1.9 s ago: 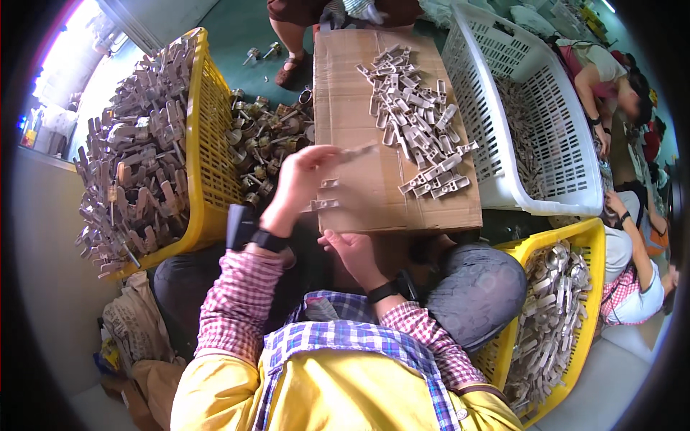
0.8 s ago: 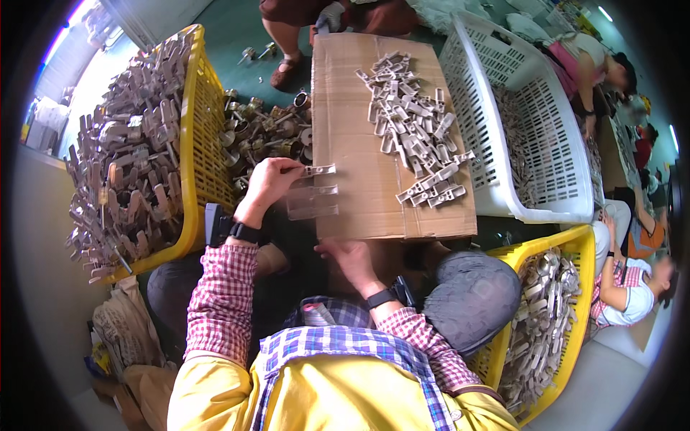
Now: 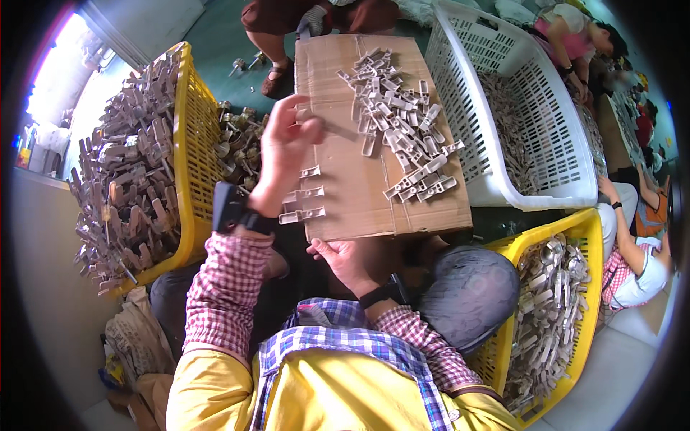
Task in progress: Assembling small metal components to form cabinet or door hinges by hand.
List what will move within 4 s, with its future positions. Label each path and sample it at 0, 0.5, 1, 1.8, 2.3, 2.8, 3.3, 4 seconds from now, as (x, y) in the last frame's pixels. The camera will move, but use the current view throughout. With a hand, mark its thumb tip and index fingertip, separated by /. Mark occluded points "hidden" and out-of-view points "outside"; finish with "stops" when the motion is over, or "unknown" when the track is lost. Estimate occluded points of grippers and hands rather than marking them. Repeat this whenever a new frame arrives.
metal hinge arm: (307, 116) (299, 152) (304, 156) (290, 159) stops
metal hinge arm: hidden hidden hidden (353, 129) (300, 138) (303, 140) (294, 141) (294, 141)
left hand: (317, 120)/(318, 108) (286, 153)/(287, 151) (291, 155)/(292, 153) (339, 131)/(333, 127) (284, 137)/(286, 136) (289, 140)/(287, 138) (361, 127)/(352, 121) (277, 115)/(280, 113)

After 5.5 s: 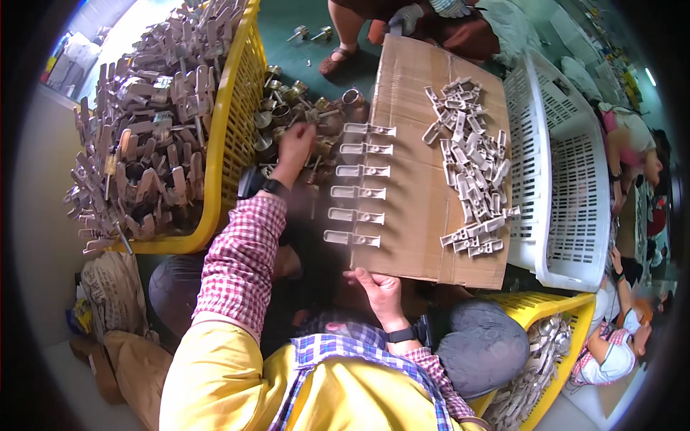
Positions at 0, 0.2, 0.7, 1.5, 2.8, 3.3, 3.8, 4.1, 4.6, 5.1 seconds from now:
round metal holder with rod: hidden hidden hidden (362, 208) (366, 215) (365, 190) (373, 176) (378, 166) (377, 155) (378, 144)
left hand: (317, 131)/(316, 130) (315, 190)/(314, 185) (293, 199)/(285, 196) (347, 228)/(345, 219) (368, 242)/(365, 234) (361, 226)/(380, 193) (371, 195)/(385, 170) (378, 186)/(398, 155) (374, 179)/(391, 139) (372, 170)/(391, 133)
right hand: (357, 272)/(349, 272) (359, 275)/(352, 274) (355, 270)/(346, 271) (356, 259)/(346, 261) (370, 236)/(375, 202) (363, 195)/(364, 189) (363, 207)/(384, 165) (369, 188)/(378, 155) (369, 164)/(381, 127) (371, 142)/(369, 123)

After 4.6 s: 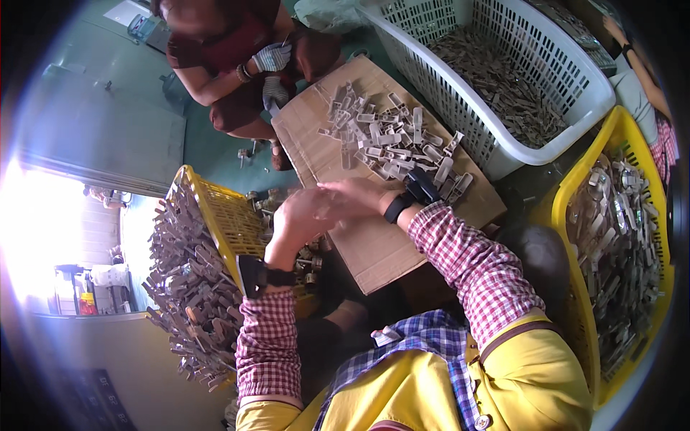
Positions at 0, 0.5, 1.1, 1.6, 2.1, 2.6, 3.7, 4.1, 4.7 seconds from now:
round metal holder with rod: (327, 207) (322, 199) (322, 183) (307, 184) (300, 181) (301, 159) (307, 184) (312, 177) (302, 156)
left hand: (334, 226)/(322, 191) (330, 220)/(318, 188) (319, 208)/(320, 185) (314, 200)/(306, 177) (304, 167)/(296, 162) (308, 167)/(296, 147) (322, 206)/(306, 171) (316, 186)/(304, 170) (308, 175)/(299, 150)
right hand: (330, 216)/(317, 185) (317, 202)/(311, 189) (323, 179)/(312, 165) (320, 197)/(304, 179) (315, 175)/(299, 153) (293, 151)/(293, 150) (325, 200)/(314, 180) (329, 184)/(308, 154) (302, 156)/(307, 151)

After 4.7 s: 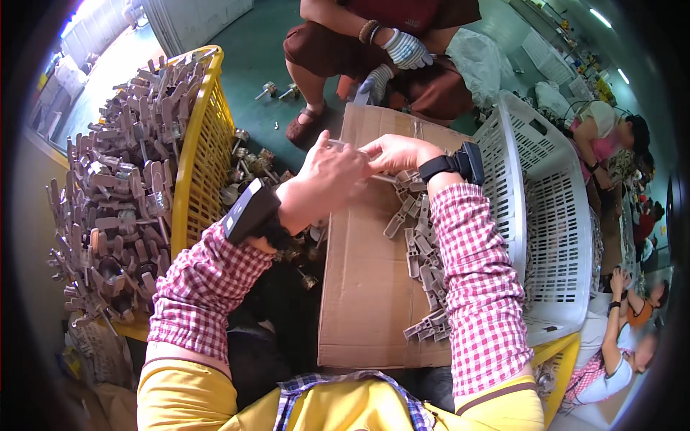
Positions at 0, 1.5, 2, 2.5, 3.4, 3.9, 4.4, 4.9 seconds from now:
round metal holder with rod: (354, 172) (339, 155) (347, 163) (341, 183) (341, 180) (346, 185) (343, 179) (378, 176)
left hand: (341, 195)/(357, 164) (323, 147)/(318, 135) (348, 155)/(349, 138) (349, 109)/(330, 100) (371, 118)/(368, 122) (352, 187)/(358, 181) (332, 213)/(349, 204) (326, 243)/(332, 206)
right hand: (358, 175)/(358, 169) (352, 182)/(358, 141) (345, 177)/(362, 143) (346, 208)/(363, 172) (343, 207)/(362, 181) (344, 211)/(360, 172) (351, 208)/(366, 178) (371, 222)/(377, 160)

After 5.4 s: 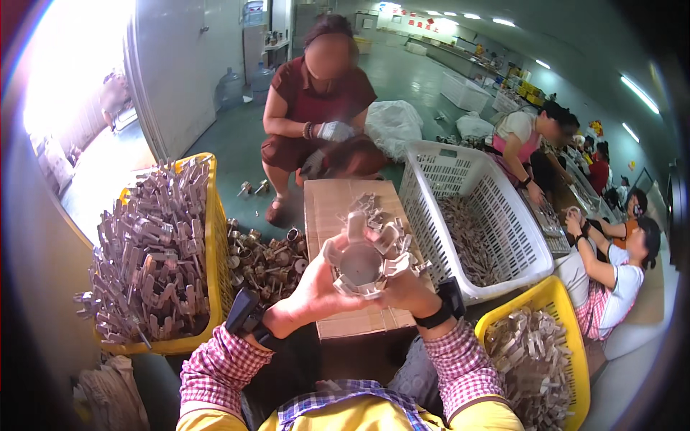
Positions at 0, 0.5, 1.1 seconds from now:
round metal holder with rod: (361, 262) (365, 245) (362, 232)
left hand: (374, 301)/(359, 235) (348, 226)/(364, 216) (370, 264)/(333, 199)
right hand: (362, 302)/(361, 229) (352, 282)/(367, 222) (357, 273)/(384, 209)

